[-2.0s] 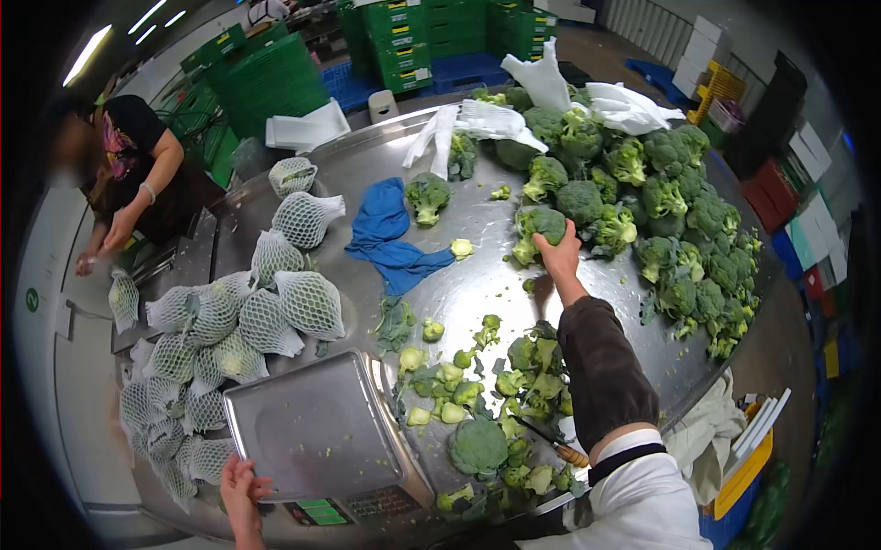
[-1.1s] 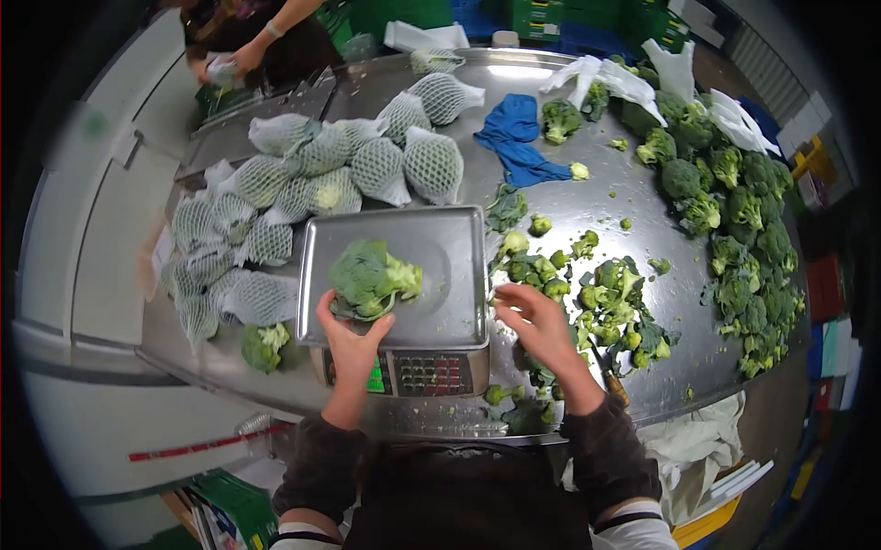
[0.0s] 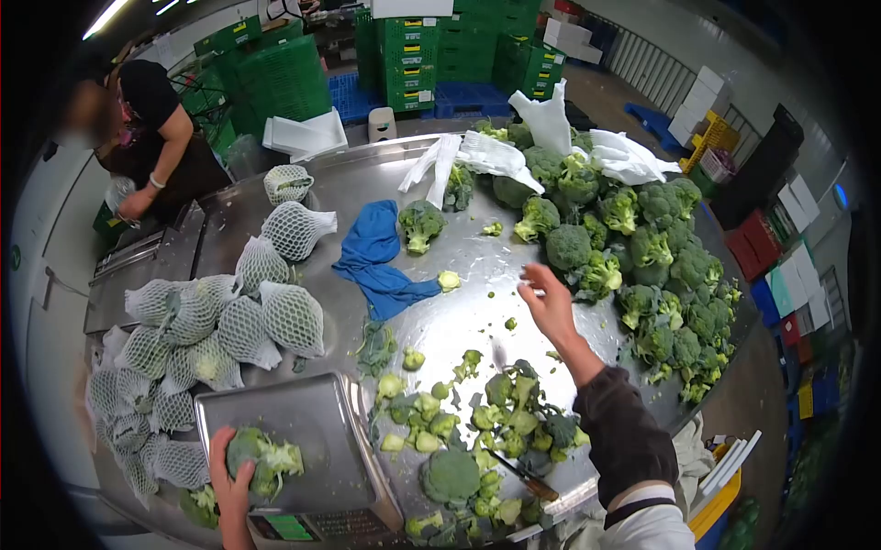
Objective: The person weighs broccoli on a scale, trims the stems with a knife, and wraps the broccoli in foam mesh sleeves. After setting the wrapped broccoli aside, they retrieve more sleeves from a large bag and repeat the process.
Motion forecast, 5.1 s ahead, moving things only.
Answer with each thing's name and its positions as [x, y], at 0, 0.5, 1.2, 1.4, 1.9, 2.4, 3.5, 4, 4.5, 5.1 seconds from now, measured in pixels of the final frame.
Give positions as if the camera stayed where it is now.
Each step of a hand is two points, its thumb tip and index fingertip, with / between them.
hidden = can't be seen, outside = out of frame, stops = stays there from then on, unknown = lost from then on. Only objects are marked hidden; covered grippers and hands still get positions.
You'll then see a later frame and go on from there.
broccoli head with pale stem: [262, 461] [260, 455] [262, 458] [262, 458] [262, 458] [262, 458] [262, 458] outside outside [156, 392]
white foam mesh sleeve: [442, 170] [431, 172] [359, 481] [394, 544] [382, 539] [423, 540] [257, 466] outside outside [152, 385]
left hand: [251, 470]/[230, 438] [246, 458]/[225, 433] [359, 452]/[368, 435] [402, 513]/[419, 510] [374, 512]/[384, 510] [381, 513]/[383, 494] [238, 471]/[251, 472] [260, 531]/[287, 521] [294, 529]/[311, 517] [126, 410]/[134, 385]
right hand: [520, 288]/[526, 268] [439, 192]/[433, 201] [421, 517]/[416, 493] [402, 524]/[401, 474] [383, 529]/[380, 506] [382, 515]/[370, 497] [246, 449]/[258, 432] [316, 547]/outside [414, 509]/[383, 521] [378, 519]/[375, 527]

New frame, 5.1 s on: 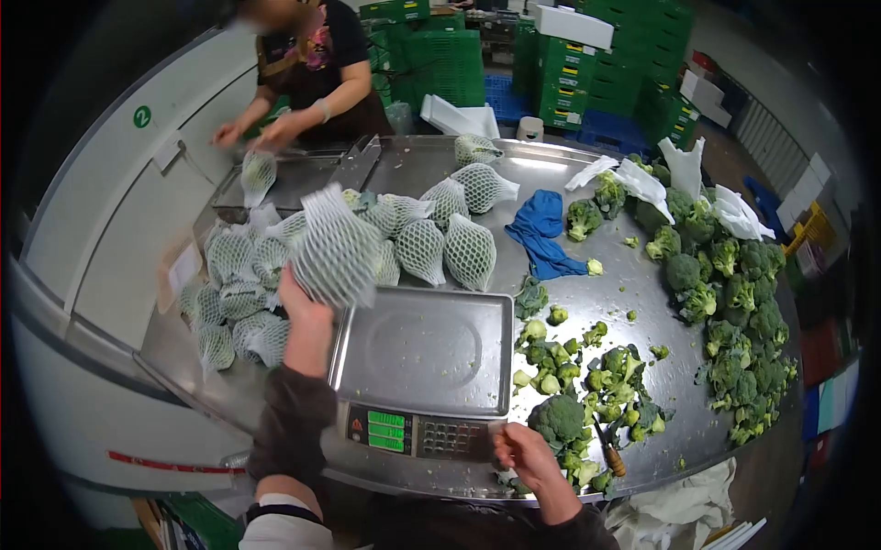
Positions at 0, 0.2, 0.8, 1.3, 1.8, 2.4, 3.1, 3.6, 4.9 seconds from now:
broccoli head with pale stem: [335, 257] [321, 194] [338, 184] [361, 186] [361, 186] [361, 186] [361, 186] [361, 186] hidden
white foam mesh sleeve: [335, 250] [321, 190] [338, 184] [361, 186] [361, 186] [361, 186] [361, 186] [361, 186] hidden
large off-white woven sack: [674, 509] [674, 509] [674, 509] [674, 509] [674, 509] [688, 516] [711, 499] [781, 436] [781, 436]
heap of broccoli heads: [730, 282] [730, 282] [730, 282] [730, 282] [730, 282] [730, 282] [730, 282] [730, 282] [741, 310]
left hand: [289, 262]/[310, 244] [283, 188]/[303, 180] [314, 194]/[315, 197] [434, 290]/[432, 280] [563, 357]/[560, 343] [574, 364]/[575, 355] [650, 393]/[645, 389] [727, 375]/[722, 361] [781, 263]/[773, 253]
right hand: [509, 426]/[499, 436] [521, 434]/[510, 446] [522, 443]/[510, 451] [638, 473]/[634, 471] [640, 516]/[672, 504] [636, 521]/[666, 511] [643, 523]/[646, 512] [737, 482]/[726, 491] [757, 288]/[752, 291]

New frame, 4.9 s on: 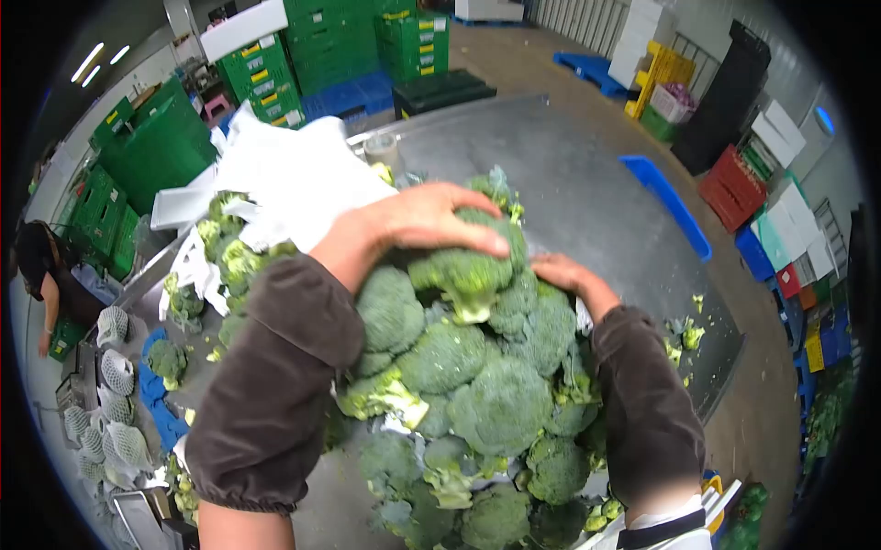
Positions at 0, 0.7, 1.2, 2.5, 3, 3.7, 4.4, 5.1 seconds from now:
heap of broccoli heads: [461, 364] [267, 485] [274, 536] [253, 478] [234, 476] stops
bundle of white foam sleeves: [303, 186] [137, 397] [132, 386] stops
small broccoli head: hidden [632, 543] [632, 543] [632, 543] [463, 541] [398, 535] stops
dark green broccoli head: hidden hidden hidden outside outside [541, 543] outside [252, 541]
left hand: [497, 251]/[489, 210] [169, 467]/[176, 444] [174, 469]/[161, 441] [286, 477]/[290, 442] outside/[261, 547] outside outside outside
right hand: [522, 266]/[525, 265] [281, 448]/[322, 416] [510, 469]/[529, 423] [421, 517]/[436, 484] [460, 535]/[483, 495] outside/[552, 522] outside [437, 314]/[476, 278]

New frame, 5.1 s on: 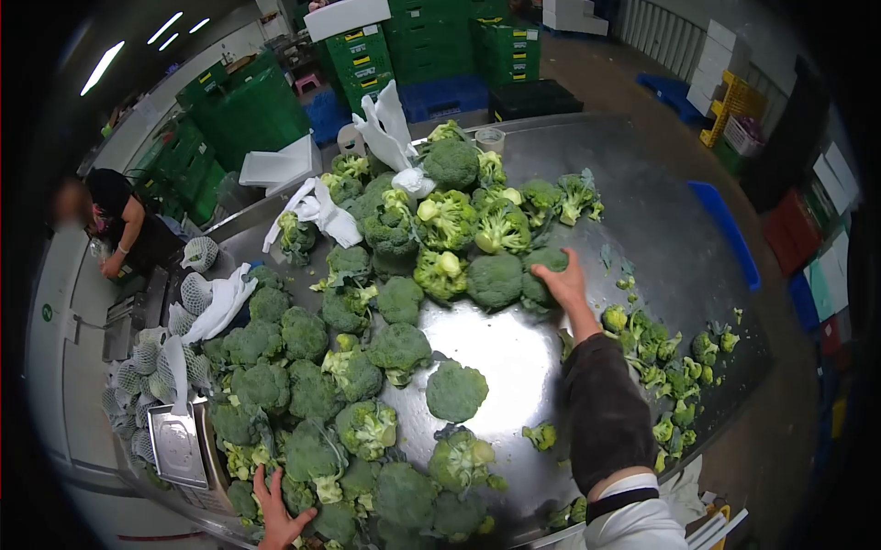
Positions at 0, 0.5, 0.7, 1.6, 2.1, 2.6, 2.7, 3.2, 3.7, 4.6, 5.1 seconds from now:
blue-green broccoli head: [545, 276] [492, 346] [424, 464] hidden hidden hidden hidden hidden hidden hidden hidden
white foam mesh sleeve: [176, 374] [176, 374] [176, 374] [176, 374] [176, 374] [176, 374] [179, 381] [163, 470] [158, 481] [168, 457] [189, 514]
leafy broccoli head: hidden hidden hidden hidden hidden hidden hidden [129, 455] [204, 433] [140, 460] [146, 462]
left hand: [310, 505]/[275, 473] [317, 510]/[279, 472] [317, 508]/[278, 471] outside outside [171, 522]/[164, 514] [173, 524]/[168, 516] [137, 471]/[149, 467] [136, 473]/[145, 471] [145, 451]/[155, 447] [164, 507]/[177, 511]
right hand: [533, 270]/[563, 250] [503, 353]/[539, 320] [537, 453]/[537, 402] unknown

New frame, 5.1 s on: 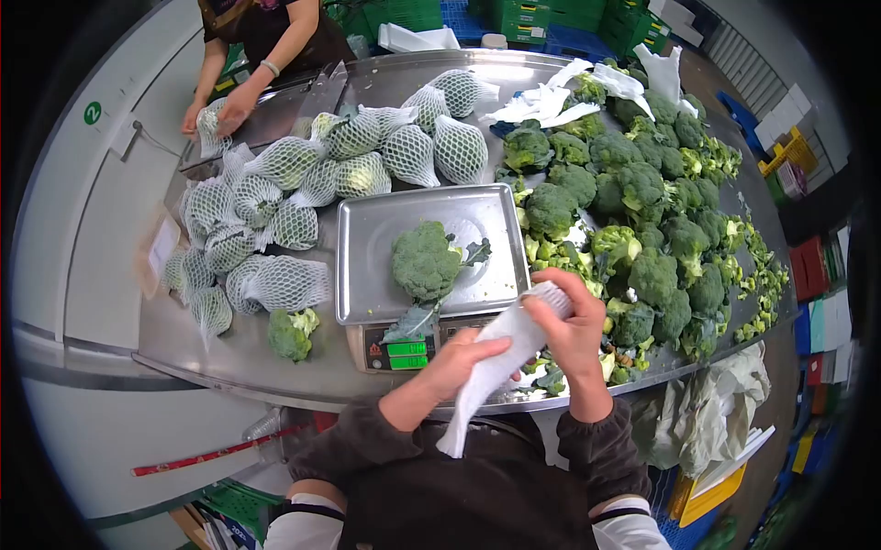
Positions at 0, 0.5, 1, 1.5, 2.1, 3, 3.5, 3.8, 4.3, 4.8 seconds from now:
white foam mesh sleeve: [498, 357] [578, 398] [488, 406] [428, 273] [426, 332] [351, 94] [380, 71] stops
leafy broccoli head: [427, 261] [427, 261] [427, 261] [427, 261] [429, 325] [351, 96] [379, 72] stops
large round broccoli head: [551, 209] [551, 209] [551, 209] [551, 209] [551, 209] [551, 209] [551, 211] [466, 221] [442, 238] [442, 238]
white foam mesh sleeve: hidden hidden hidden hidden hidden hidden hidden hidden [552, 95] [541, 197]
white foam mesh sleeve: hidden hidden hidden hidden hidden [573, 99] [573, 99] [573, 99] [580, 98] [556, 161]
left hand: [507, 341]/[523, 343] [527, 350]/[528, 328] [440, 347]/[465, 351] [376, 290]/[373, 276] [374, 301]/[424, 296] [317, 88]/[332, 83] [356, 102]/[344, 106] [458, 233]/[451, 161] [426, 263]/[403, 210] [503, 251]/[498, 218]
right hand: [523, 307]/[533, 276] [531, 332]/[526, 318] [509, 358]/[490, 364] [467, 242]/[459, 224] [475, 270]/[442, 285] [567, 232]/[563, 232] [551, 220]/[562, 183] [485, 232]/[484, 173] [562, 121]/[559, 109] [575, 199]/[573, 197]

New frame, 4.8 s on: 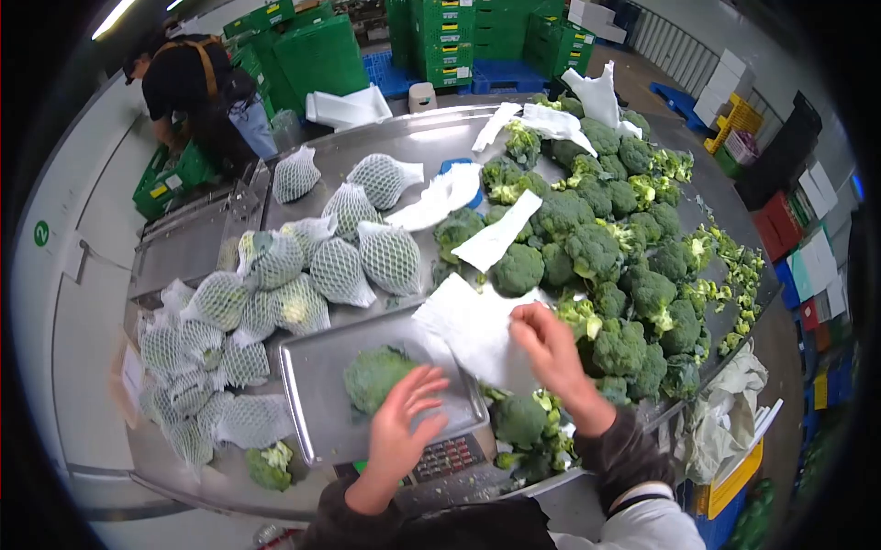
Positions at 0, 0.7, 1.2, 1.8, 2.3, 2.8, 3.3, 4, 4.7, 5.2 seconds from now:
large round broccoli head: [381, 379] [381, 379] [381, 379] [381, 379] [394, 476] [347, 431] [244, 230] [244, 238] stops
white foam mesh sleeve: [475, 330] [470, 510] [499, 496] [398, 407] [395, 486] [341, 432] [245, 228] [244, 238] stops
round broccoli head: [518, 269] [518, 269] [518, 269] [518, 269] [518, 269] [518, 269] [518, 269] [498, 315] [399, 395] [399, 395]
white foam mesh sleeve: [498, 230] [498, 230] [498, 230] [498, 230] [498, 230] [498, 230] [498, 230] [498, 230] [481, 245] [490, 459]
left hand: [438, 414]/[427, 377] [457, 448]/[467, 423] [391, 455]/[399, 457] [353, 410]/[354, 402] [331, 436]/[386, 432] [305, 425]/[330, 398] [211, 233]/[219, 233] [391, 382]/[350, 309] [383, 426]/[356, 381] [477, 432]/[476, 412]
right hand: [513, 326]/[511, 318] [484, 426]/[473, 414] [459, 457]/[449, 450] [415, 362]/[415, 339] [411, 438]/[401, 456] [414, 441]/[400, 445] [514, 354]/[506, 355] [504, 347]/[523, 282] [491, 265]/[496, 247] [503, 461]/[523, 455]

